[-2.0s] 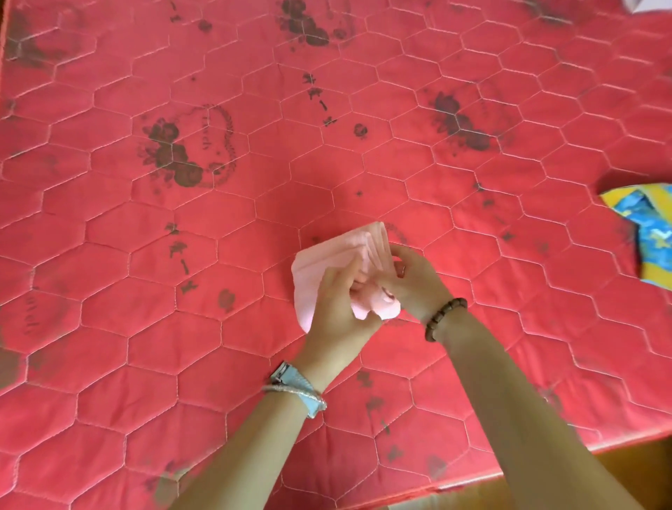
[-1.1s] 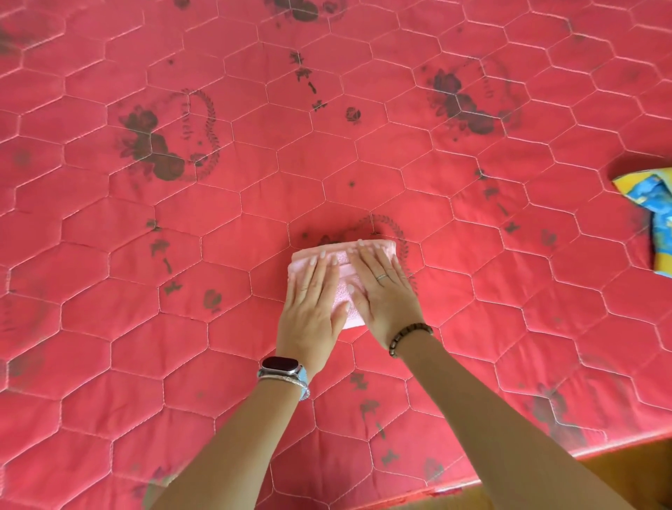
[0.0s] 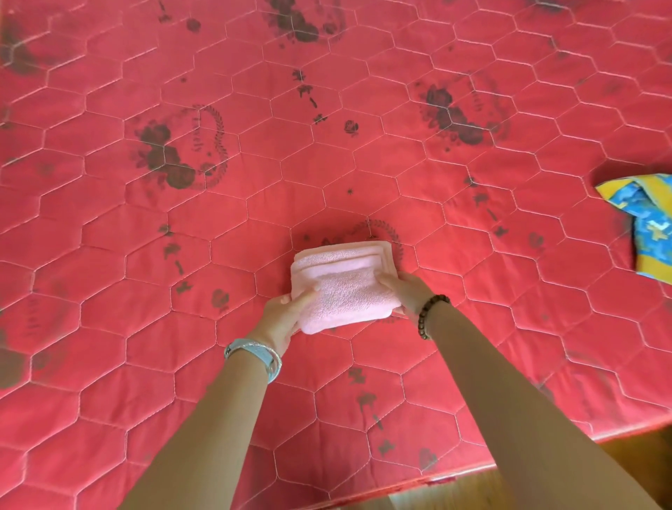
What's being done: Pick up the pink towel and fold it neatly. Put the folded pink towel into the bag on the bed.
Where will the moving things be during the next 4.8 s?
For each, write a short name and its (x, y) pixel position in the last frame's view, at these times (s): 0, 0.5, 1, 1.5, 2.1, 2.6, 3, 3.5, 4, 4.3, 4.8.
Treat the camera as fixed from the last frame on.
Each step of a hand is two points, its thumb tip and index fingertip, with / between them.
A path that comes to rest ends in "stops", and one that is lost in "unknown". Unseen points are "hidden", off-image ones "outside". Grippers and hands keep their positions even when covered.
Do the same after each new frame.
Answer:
pink towel: (344, 287) (342, 292) (301, 304) hidden hidden hidden hidden hidden hidden hidden hidden
left hand: (321, 288)/(316, 297) (328, 306)/(322, 305) (265, 338)/(260, 300) unknown
right hand: (368, 272)/(374, 277) (364, 268)/(369, 287) (370, 249)/(374, 264) unknown

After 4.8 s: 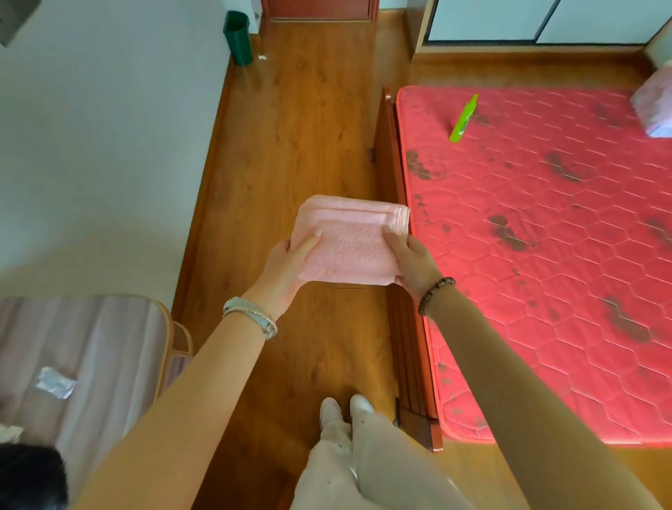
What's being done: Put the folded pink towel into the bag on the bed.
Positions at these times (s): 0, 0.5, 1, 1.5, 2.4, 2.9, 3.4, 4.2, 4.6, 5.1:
pink towel: (350, 240) (353, 165) (346, 93) (330, 34) outside outside outside outside outside outside
left hand: (322, 228)/(318, 239) (329, 147)/(323, 167) (321, 81)/(320, 103) (307, 14)/(308, 40) outside outside outside outside outside outside
right hand: (384, 227)/(379, 240) (382, 142)/(379, 169) (369, 68)/(367, 100) (351, 20)/(350, 45) outside outside outside outside outside outside

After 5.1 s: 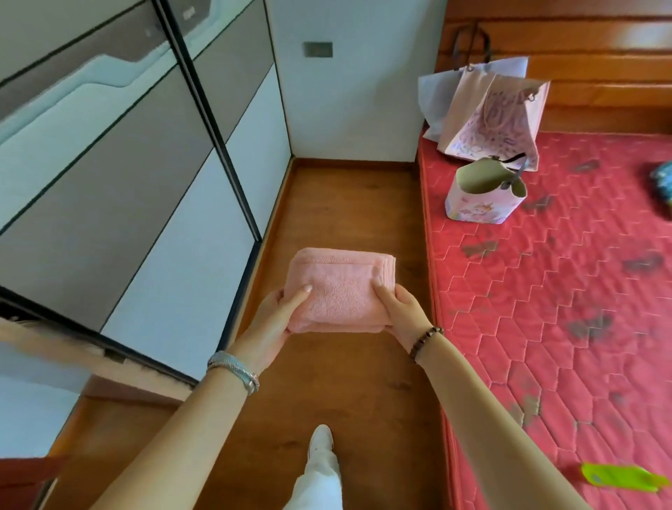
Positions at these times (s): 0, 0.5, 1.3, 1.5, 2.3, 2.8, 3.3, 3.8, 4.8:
pink towel: (340, 290) (364, 239) (431, 169) (438, 160) (454, 136) (482, 130) (483, 150) (470, 169) (470, 201)
left hand: (313, 284)/(311, 286) (340, 212)/(338, 221) (422, 127)/(414, 141) (430, 117)/(423, 131) (453, 93)/(451, 108) (482, 92)/(482, 101) (502, 102)/(498, 121) (486, 126)/(481, 140) (477, 168)/(482, 170)
right hand: (371, 275)/(370, 297) (388, 217)/(386, 241) (458, 147)/(453, 159) (462, 139)/(458, 146) (462, 111)/(467, 118) (487, 102)/(492, 112) (499, 112)/(501, 125) (484, 138)/(487, 153) (479, 171)/(488, 184)

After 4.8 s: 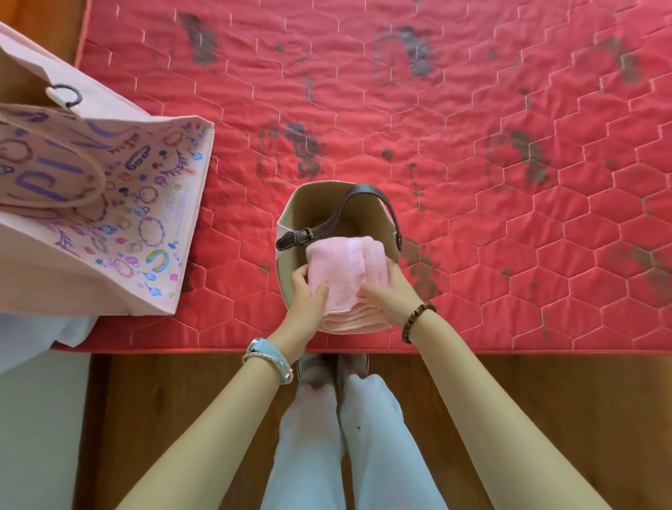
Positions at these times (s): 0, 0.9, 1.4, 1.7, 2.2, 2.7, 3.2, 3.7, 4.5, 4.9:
pink towel: (349, 282) (332, 261) (333, 261) (332, 264) (333, 270) (333, 270) (333, 270) (333, 270) hidden hidden
left hand: (322, 284)/(310, 264) (309, 267)/(307, 250) (323, 271)/(327, 245) (318, 289)/(314, 276) (306, 265)/(308, 251) (120, 130)/(184, 88) unknown
right hand: (355, 289)/(362, 262) (335, 282)/(365, 248) (325, 279)/(334, 247) (328, 295)/(334, 284) (371, 260)/(363, 251) (633, 186)/(527, 144) unknown

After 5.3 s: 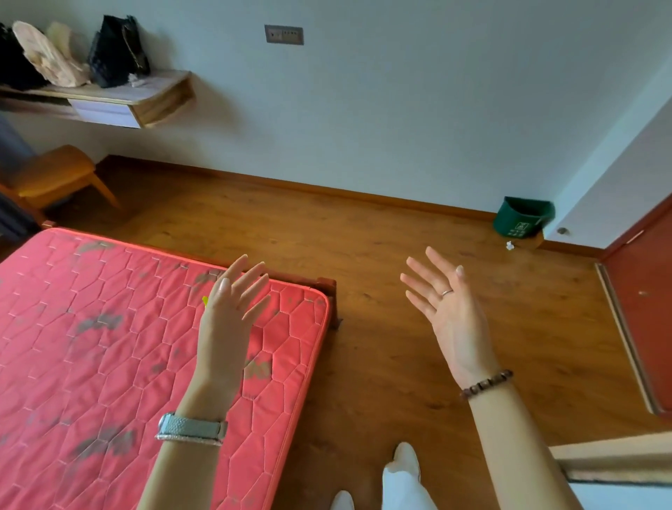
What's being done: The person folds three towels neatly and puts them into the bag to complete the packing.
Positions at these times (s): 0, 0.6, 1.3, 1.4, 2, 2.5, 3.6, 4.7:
left hand: (230, 277)/(250, 258) (366, 147)/(356, 147) (338, 103)/(340, 102) (328, 93)/(331, 92) (295, 48)/(281, 64) (258, 52)/(248, 64) (111, 74)/(104, 77) outside
right hand: (454, 265)/(420, 248) (523, 143)/(484, 153) (457, 82)/(435, 96) (442, 71)/(422, 86) (369, 41)/(354, 57) (316, 26)/(303, 42) (168, 24)/(160, 42) (40, 25)/(35, 43)

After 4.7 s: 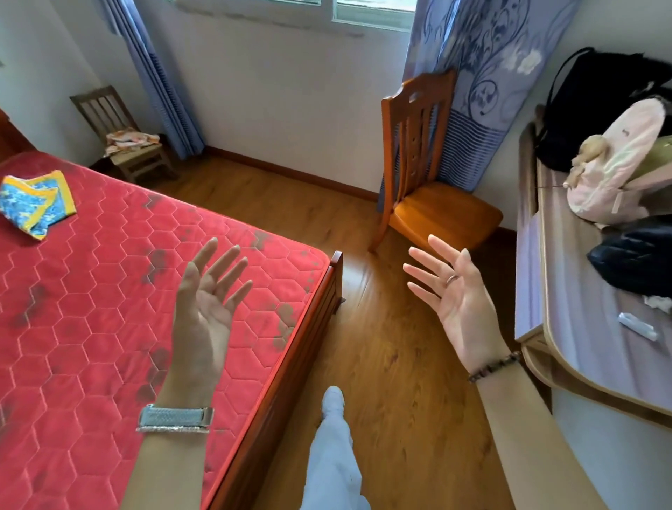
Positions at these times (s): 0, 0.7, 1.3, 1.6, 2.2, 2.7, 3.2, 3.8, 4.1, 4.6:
left hand: (193, 263)/(217, 237) (218, 122)/(229, 119) (274, 80)/(279, 82) (283, 70)/(283, 73) (254, 51)/(253, 53) (194, 41)/(190, 44) (145, 31)/(139, 43) (91, 27)/(85, 35) (73, 22)/(68, 30) (40, 13)/(33, 21)
right hand: (458, 242)/(427, 235) (386, 110)/(372, 111) (392, 59)/(380, 67) (390, 36)/(377, 49) (346, 7)/(337, 27) (273, 8)/(263, 15) outside/(191, 12) outside/(135, 7) outside/(119, 4) outside

